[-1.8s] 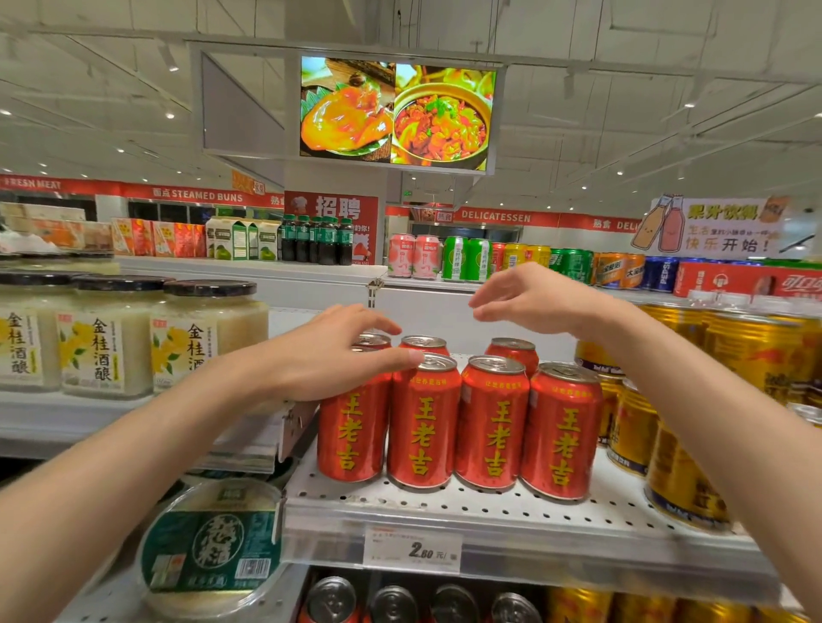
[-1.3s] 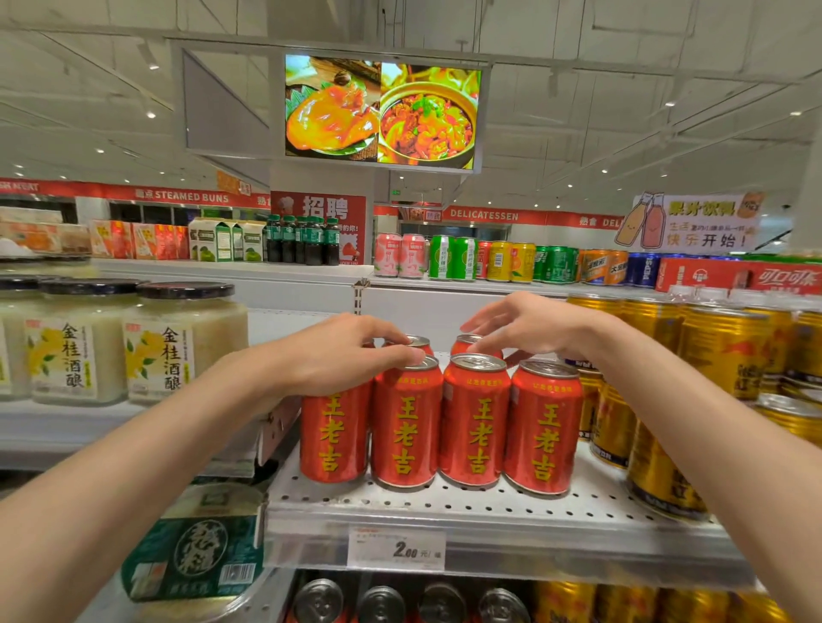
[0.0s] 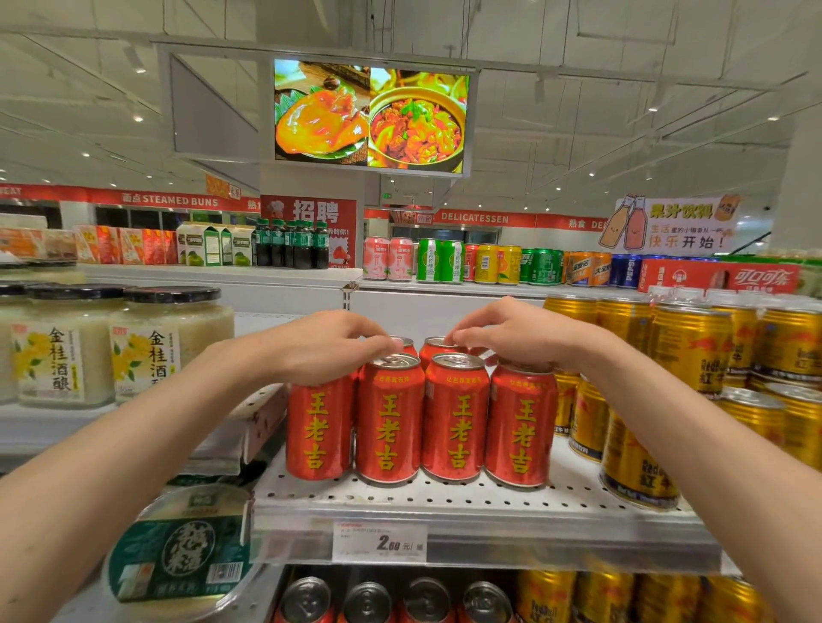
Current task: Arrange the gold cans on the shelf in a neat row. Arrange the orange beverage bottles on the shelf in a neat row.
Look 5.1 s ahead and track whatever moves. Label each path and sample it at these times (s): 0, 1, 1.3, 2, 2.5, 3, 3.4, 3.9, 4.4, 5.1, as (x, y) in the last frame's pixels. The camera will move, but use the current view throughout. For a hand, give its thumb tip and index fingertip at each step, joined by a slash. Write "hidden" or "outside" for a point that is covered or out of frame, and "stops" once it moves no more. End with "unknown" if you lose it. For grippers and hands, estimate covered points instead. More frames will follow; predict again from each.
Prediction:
gold Red Bull can: (642, 456) (642, 456) (642, 456) (642, 456) (642, 456) (642, 456) (642, 456) (642, 456) (650, 449) (665, 451)
left hand: (404, 339)/(399, 346) (404, 335)/(403, 333) (418, 343)/(414, 346) (419, 393)/(413, 355) (423, 593)/(424, 528) outside/(597, 610) (740, 575)/(721, 529) (736, 465)/(650, 372) (712, 474)/(655, 379) (728, 473)/(664, 389)
right hand: (453, 330)/(444, 341) (444, 325)/(442, 330) (478, 356)/(473, 331) (506, 421)/(533, 336) outside/(582, 568) outside outside (768, 407)/(764, 335) (693, 415)/(695, 316) (711, 416)/(695, 334)

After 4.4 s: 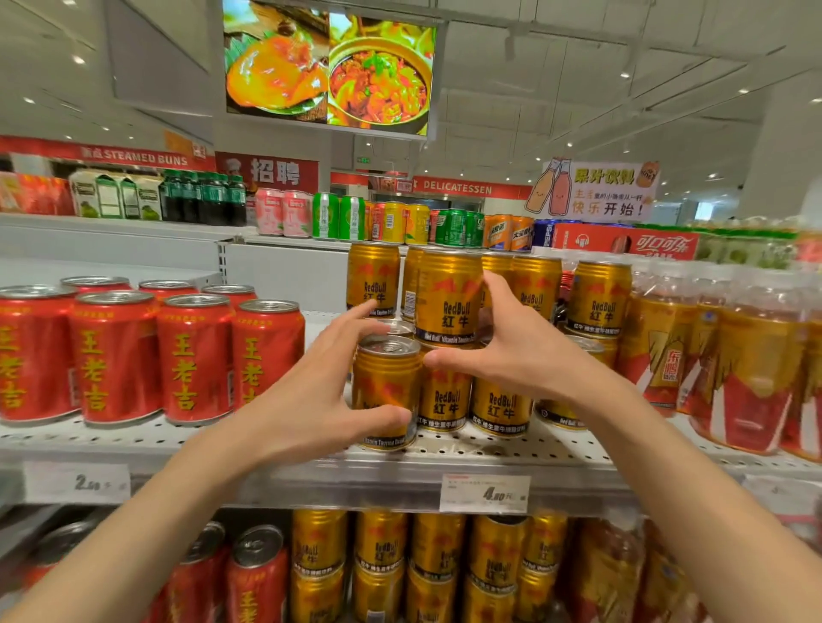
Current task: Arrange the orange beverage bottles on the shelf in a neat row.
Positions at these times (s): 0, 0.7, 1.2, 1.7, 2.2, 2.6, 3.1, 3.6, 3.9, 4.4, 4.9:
gold Red Bull can: (387, 392) (389, 392) (389, 392) (414, 394) (413, 393) (413, 393) (411, 393) (411, 393) (411, 394) (410, 392) (409, 385)
gold Red Bull can: (450, 298) (463, 300) (467, 300) (484, 301) stops
gold Red Bull can: (392, 329) (392, 329) (392, 329) (392, 329) (380, 357) (378, 364) (351, 377) (344, 386) (344, 388) (342, 389) (337, 391)
left hand: (414, 413)/(400, 322) (418, 411)/(399, 331) (408, 404)/(398, 329) (439, 414)/(423, 327) (378, 362)/(408, 323) (386, 337)/(387, 328) (359, 332)/(355, 335) (368, 361)/(367, 340) (380, 372)/(366, 341) (362, 370)/(364, 335) (365, 372)/(382, 326)
right hand: (424, 357)/(470, 262) (444, 359)/(470, 280) (444, 354)/(470, 293) (464, 361)/(487, 293) (484, 339)/(523, 254) (440, 357)/(447, 343) (412, 369)/(417, 344) (399, 379)/(412, 345) (392, 391)/(408, 341) (389, 379)/(404, 330) (390, 376)/(403, 321)

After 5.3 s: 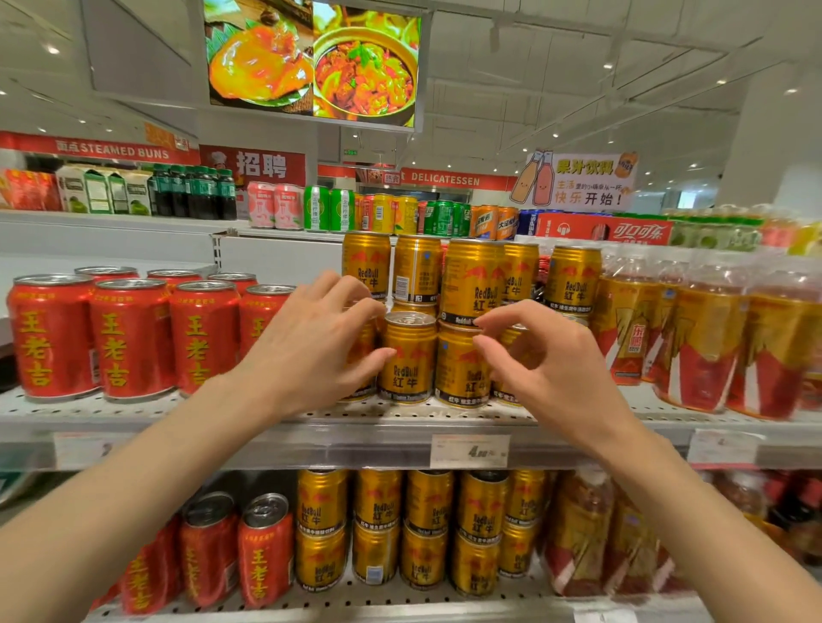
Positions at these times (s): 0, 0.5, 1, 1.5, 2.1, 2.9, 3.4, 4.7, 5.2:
gold Red Bull can: (407, 356) (415, 357) (413, 360) (414, 361) (412, 362) (412, 361) (418, 359) (430, 356) (429, 356)
gold Red Bull can: (361, 353) (383, 336) (383, 336) (383, 336) (383, 336) (383, 336) (383, 336) (383, 336) (384, 348)
gold Red Bull can: (516, 364) (529, 362) (528, 363) (523, 362) (523, 362) (549, 364) (550, 363) (555, 360) (556, 358)
gold Red Bull can: (561, 349) (561, 349) (561, 349) (570, 353) (595, 361) stops
left hand: (397, 351)/(379, 310) (481, 374)/(428, 313) (473, 374)/(436, 308) (480, 372)/(440, 302) (482, 374)/(439, 305) (476, 368)/(437, 308) (480, 365)/(450, 309) (466, 361)/(442, 300) (426, 364)/(397, 302)
right hand: (478, 340)/(476, 323) (503, 353)/(507, 323) (523, 347)/(514, 312) (556, 344)/(569, 327) (577, 344)/(594, 324) (523, 350)/(523, 314) (494, 349)/(497, 305) (520, 359)/(519, 307) (525, 361)/(518, 311)

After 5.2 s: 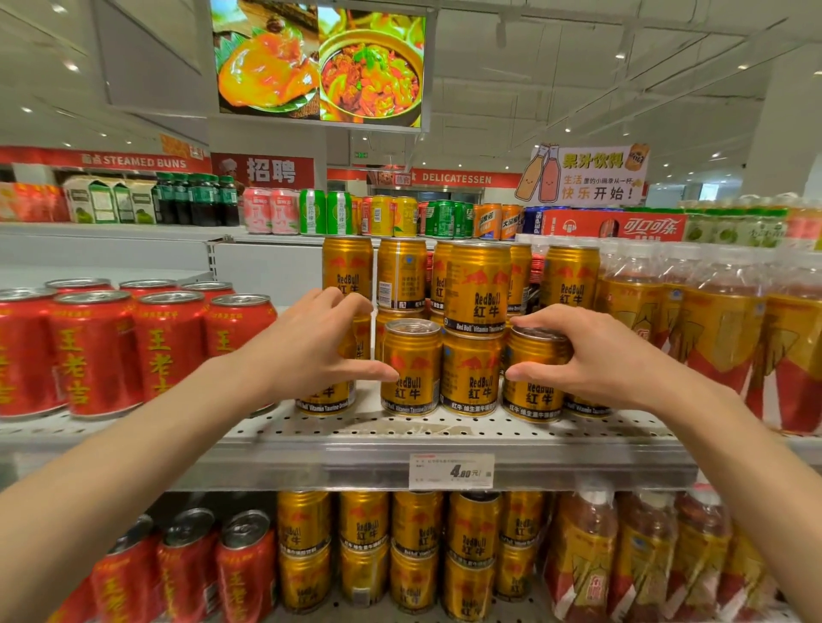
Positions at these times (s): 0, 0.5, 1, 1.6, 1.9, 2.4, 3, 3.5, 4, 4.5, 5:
gold Red Bull can: (478, 288) (478, 288) (478, 288) (456, 263) (362, 269) (342, 285) (349, 284) stops
gold Red Bull can: (325, 369) (334, 365) (344, 367) (338, 364) (334, 364) (331, 370) (337, 370) (341, 371) stops
gold Red Bull can: (536, 372) (533, 374) (532, 374) (493, 365) (493, 365) (493, 365) (493, 365) (493, 365) (520, 373) (529, 368) (529, 368)
left hand: (401, 377)/(378, 309) (383, 342)/(356, 279) (378, 372)/(339, 294) (362, 357)/(332, 298) (360, 356)/(328, 297) (349, 349)/(327, 295) (363, 360)/(333, 297) stops
right hand: (509, 373)/(507, 317) (507, 368)/(507, 319) (504, 363)/(509, 311) (452, 265)/(486, 216) (347, 268)/(387, 218) (322, 289)/(362, 233) (396, 353)/(413, 318) (440, 356)/(455, 323) (503, 385)/(498, 311) (557, 346)/(555, 322) (571, 363)/(559, 325)

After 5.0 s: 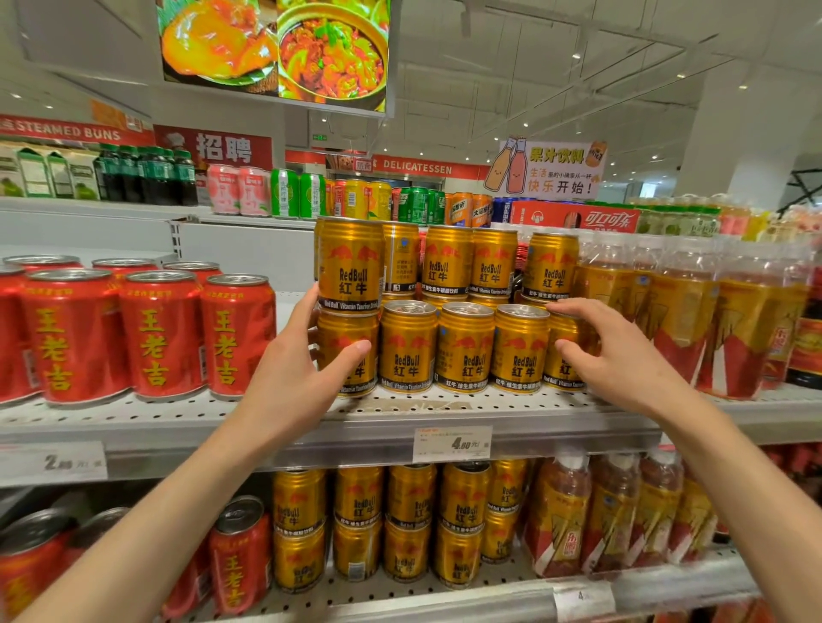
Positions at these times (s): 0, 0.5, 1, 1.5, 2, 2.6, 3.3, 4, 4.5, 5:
orange beverage bottle: (674, 319) (674, 319) (674, 319) (674, 319) (678, 319) (675, 316) (655, 316) (658, 316) (658, 316) (665, 320)
orange beverage bottle: (737, 321) (737, 321) (737, 321) (737, 321) (742, 323) (746, 322) (750, 323) (704, 321) (680, 317) (699, 316)
left hand: (369, 342)/(341, 277) (358, 369)/(331, 311) (590, 417)/(576, 384) (708, 376)/(690, 339) (719, 335)/(661, 272) (716, 292)/(671, 220) (697, 299)/(656, 239) (686, 301)/(655, 231) (675, 302)/(645, 224) (710, 289)/(697, 214)
right hand: (557, 341)/(546, 306) (566, 348)/(583, 295) (692, 406)/(685, 381) (794, 372)/(796, 369) (765, 345)/(763, 301) (768, 344)/(763, 298) (769, 345)/(756, 302) (709, 358)/(716, 300) (697, 348)/(694, 305) (755, 320)/(746, 297)

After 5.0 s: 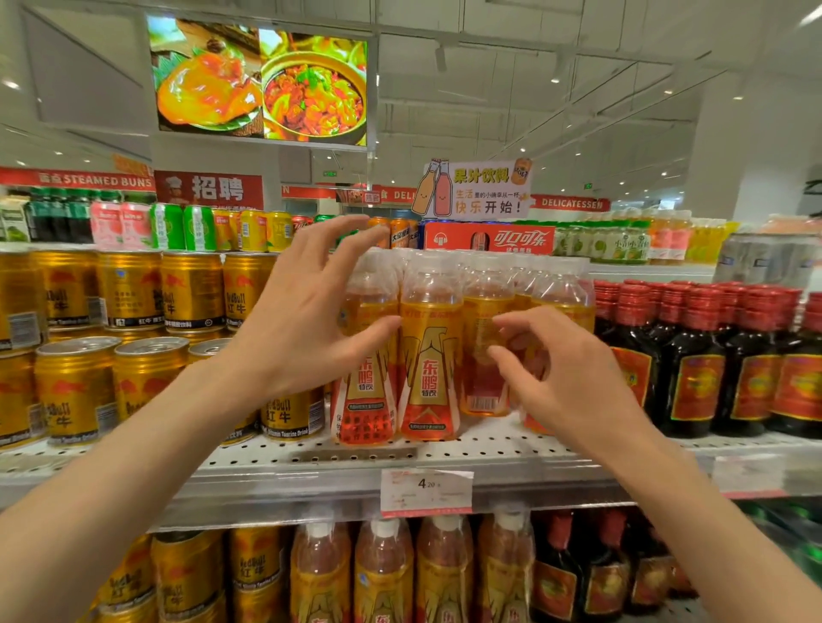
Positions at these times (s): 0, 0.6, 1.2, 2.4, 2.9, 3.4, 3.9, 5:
orange beverage bottle: (560, 344) (560, 344) (560, 344) (508, 350) (493, 349) (494, 349) (501, 349) (507, 352)
left hand: (400, 318)/(386, 228) (458, 304)/(445, 246) (454, 304)/(444, 244) (453, 317)/(443, 241) (403, 345)/(326, 267) (385, 338)/(330, 272) (393, 326)/(343, 280) (407, 338)/(348, 302)
right hand: (492, 353)/(492, 324) (456, 270)/(486, 255) (475, 319)/(479, 253) (484, 324)/(523, 239) (487, 350)/(528, 298) (489, 350)/(531, 298) (485, 356)/(527, 312) (509, 341)/(538, 318)

